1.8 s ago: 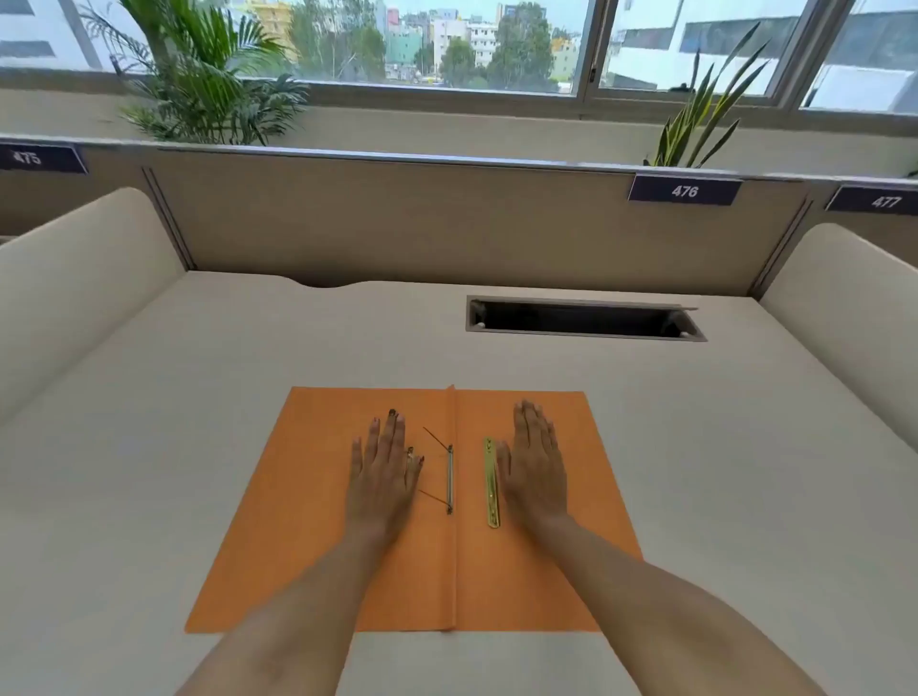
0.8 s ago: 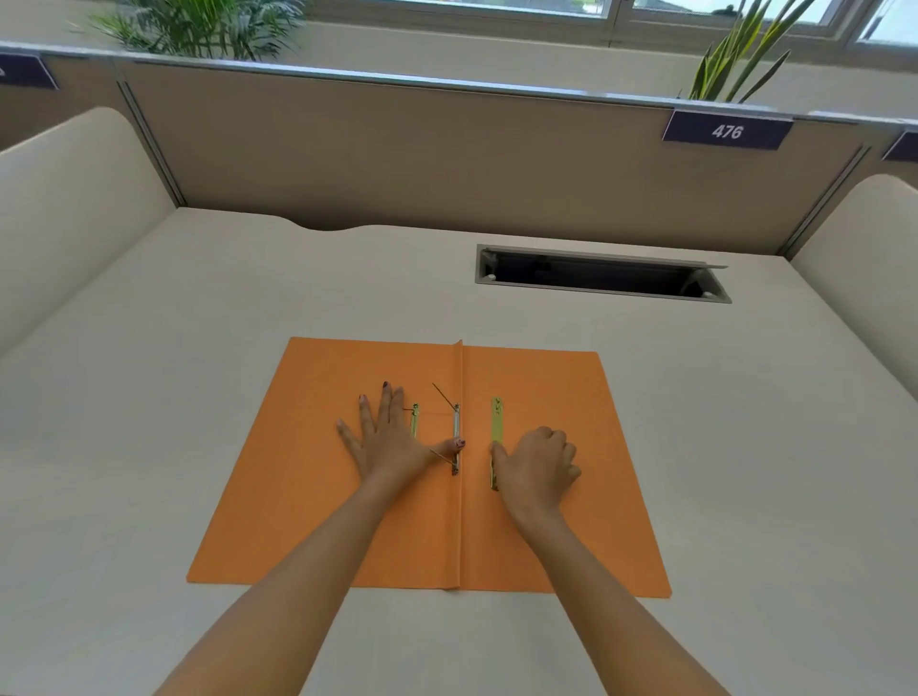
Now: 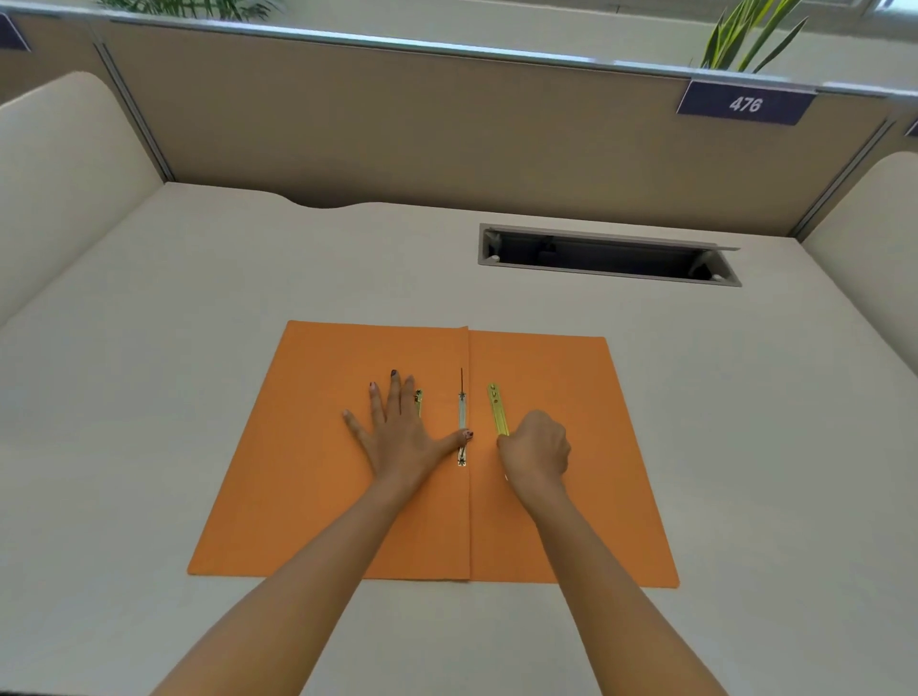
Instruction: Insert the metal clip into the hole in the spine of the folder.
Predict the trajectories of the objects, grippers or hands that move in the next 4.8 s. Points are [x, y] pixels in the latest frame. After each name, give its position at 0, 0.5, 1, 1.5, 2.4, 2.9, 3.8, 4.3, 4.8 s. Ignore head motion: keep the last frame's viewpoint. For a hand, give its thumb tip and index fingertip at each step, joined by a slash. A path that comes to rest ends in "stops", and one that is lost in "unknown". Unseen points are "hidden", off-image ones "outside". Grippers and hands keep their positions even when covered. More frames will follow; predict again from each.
gold metal clip bar: [502, 431] [481, 413] [471, 408] [472, 409] [471, 421] [468, 418] stops
left hand: [473, 428]/[407, 373] [472, 427]/[446, 372] [468, 428]/[460, 378] [467, 426]/[460, 377] [444, 433]/[458, 428] [454, 442]/[461, 444] [461, 436]/[460, 444] stops
right hand: [517, 439]/[515, 447] [478, 419]/[487, 423] [471, 416]/[473, 422] [471, 413]/[472, 421] [480, 426]/[479, 431] [478, 430]/[477, 436] [479, 419]/[476, 422] stops

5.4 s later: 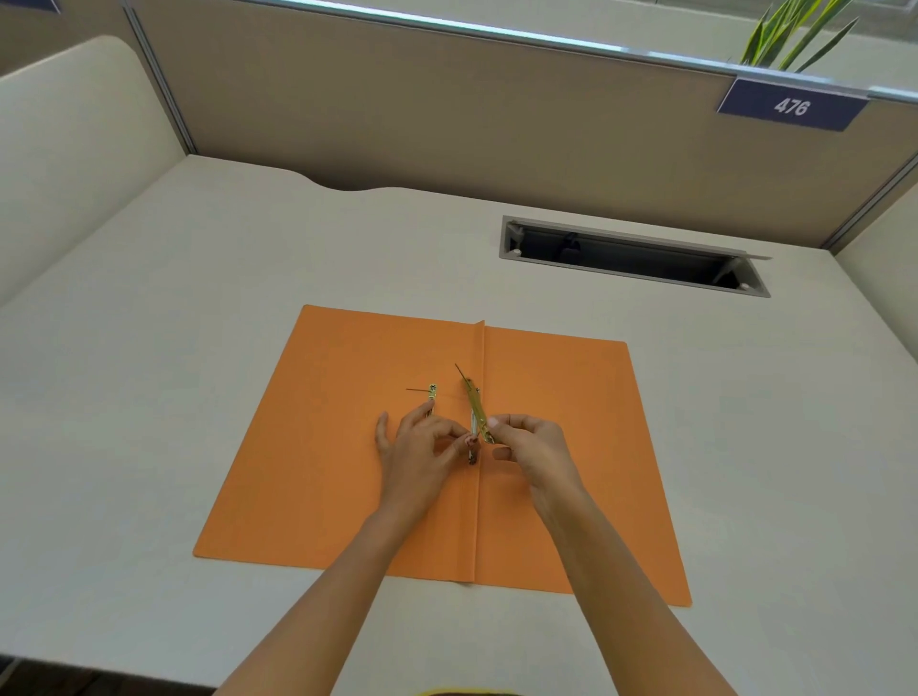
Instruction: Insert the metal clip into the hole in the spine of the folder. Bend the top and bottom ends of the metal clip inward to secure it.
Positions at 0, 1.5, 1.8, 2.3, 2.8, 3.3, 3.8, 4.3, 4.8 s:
left hand: [471, 430]/[471, 443] [478, 439]/[473, 401] [481, 434]/[476, 393] stops
right hand: [487, 420]/[488, 425] [475, 392]/[477, 383] [481, 387]/[480, 385] [492, 388]/[491, 387] [490, 384]/[491, 382] [483, 377]/[482, 378] [479, 365]/[481, 366] [482, 363]/[485, 363] [481, 379]/[478, 367]

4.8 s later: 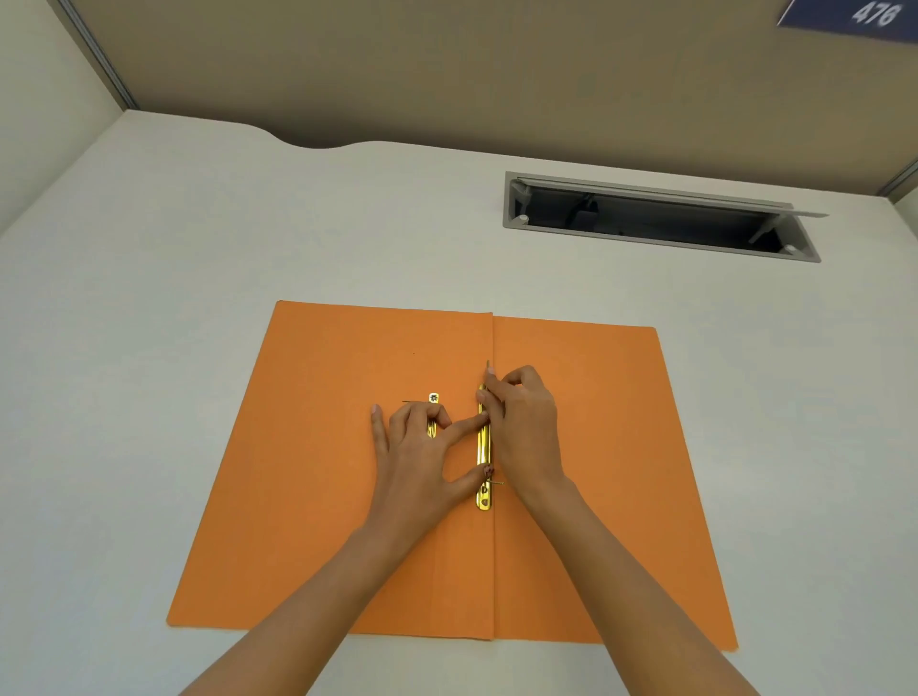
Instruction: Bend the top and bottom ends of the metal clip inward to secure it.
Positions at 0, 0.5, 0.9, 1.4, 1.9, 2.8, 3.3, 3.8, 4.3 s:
right hand: [487, 387]/[483, 370] [525, 442]/[512, 423] [503, 493]/[486, 486] [487, 482]/[492, 481] [503, 494]/[499, 494] [498, 507]/[497, 508] [498, 537]/[488, 539] [499, 542]/[499, 531] [494, 539]/[492, 524]

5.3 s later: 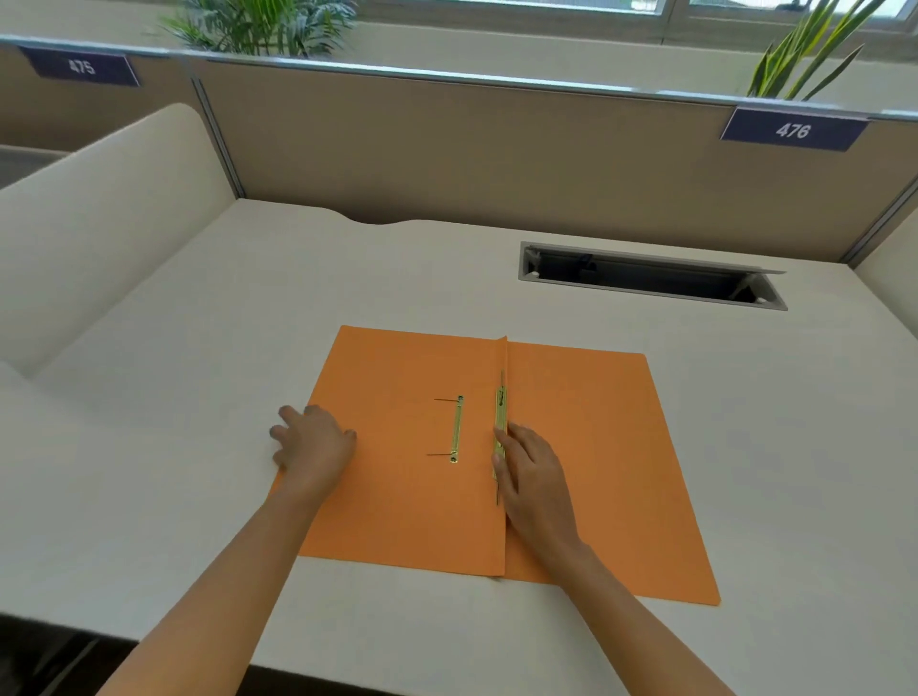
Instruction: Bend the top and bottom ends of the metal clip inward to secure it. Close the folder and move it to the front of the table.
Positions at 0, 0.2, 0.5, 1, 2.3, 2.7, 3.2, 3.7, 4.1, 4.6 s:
orange paper folder: [492, 451] [492, 451] [495, 452] [492, 448] [600, 464] [589, 464] [563, 442] [486, 304] [456, 257] [454, 265]
left hand: [348, 432]/[312, 423] [341, 428]/[301, 420] [313, 415]/[304, 424] [360, 318]/[380, 325] [512, 456]/[486, 426] [507, 464]/[495, 453] [479, 435]/[470, 427] [404, 314]/[394, 309] [385, 269]/[378, 266] [392, 263]/[385, 262]
right hand: [498, 458]/[498, 433] [500, 456]/[500, 431] [505, 455]/[502, 430] [524, 443]/[509, 431] [663, 481]/[703, 479] [652, 493]/[714, 498] [650, 462]/[671, 453] [563, 325]/[580, 316] [519, 272]/[532, 267] [506, 275]/[515, 273]

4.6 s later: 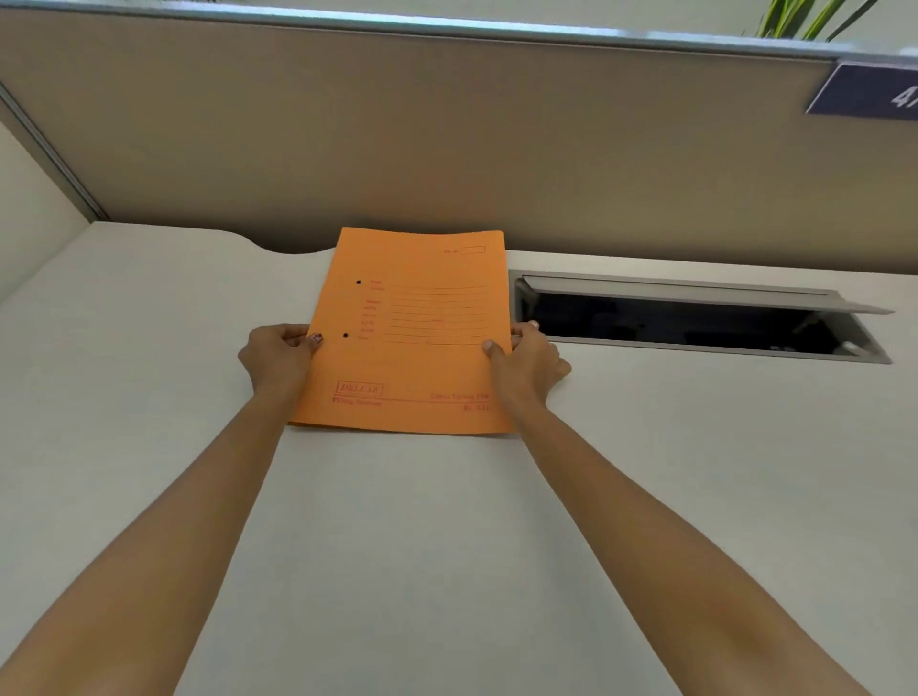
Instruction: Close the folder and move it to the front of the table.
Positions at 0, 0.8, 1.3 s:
left hand: [316, 333]/[307, 328] [361, 426]/[348, 376] [355, 413]/[346, 372]
right hand: [492, 338]/[505, 332] [454, 420]/[469, 375] [452, 411]/[477, 367]

